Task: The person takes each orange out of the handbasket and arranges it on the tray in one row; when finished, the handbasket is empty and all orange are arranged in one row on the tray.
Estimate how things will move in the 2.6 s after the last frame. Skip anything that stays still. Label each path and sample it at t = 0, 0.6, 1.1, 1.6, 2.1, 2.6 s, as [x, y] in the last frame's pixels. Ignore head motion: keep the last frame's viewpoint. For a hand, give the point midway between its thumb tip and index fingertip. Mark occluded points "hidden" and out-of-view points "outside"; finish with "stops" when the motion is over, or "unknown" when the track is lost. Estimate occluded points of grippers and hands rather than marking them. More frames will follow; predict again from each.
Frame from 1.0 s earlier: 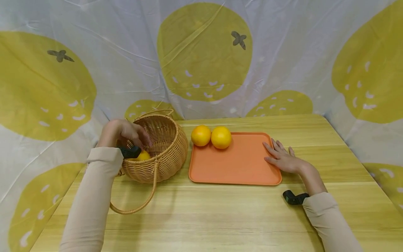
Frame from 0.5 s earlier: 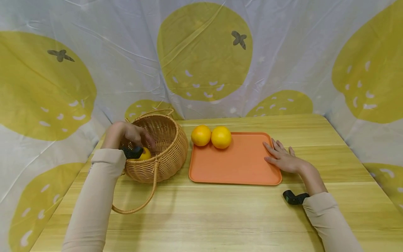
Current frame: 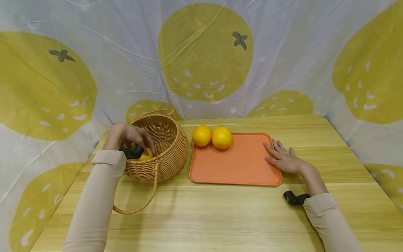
orange: [145, 155] [150, 150] [151, 151] [153, 142] [155, 134] [157, 105]
left hand: [147, 154] [153, 147] [155, 149] [156, 137] [158, 128] [154, 99]

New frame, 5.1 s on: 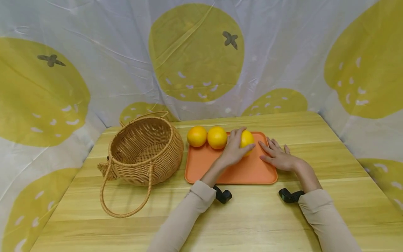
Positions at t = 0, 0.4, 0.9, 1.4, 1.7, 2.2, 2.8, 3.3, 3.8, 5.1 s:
left hand: [247, 135] [244, 133] [246, 131] [242, 136] [244, 137] [248, 136] [246, 139] [248, 139] [242, 138] [234, 135]

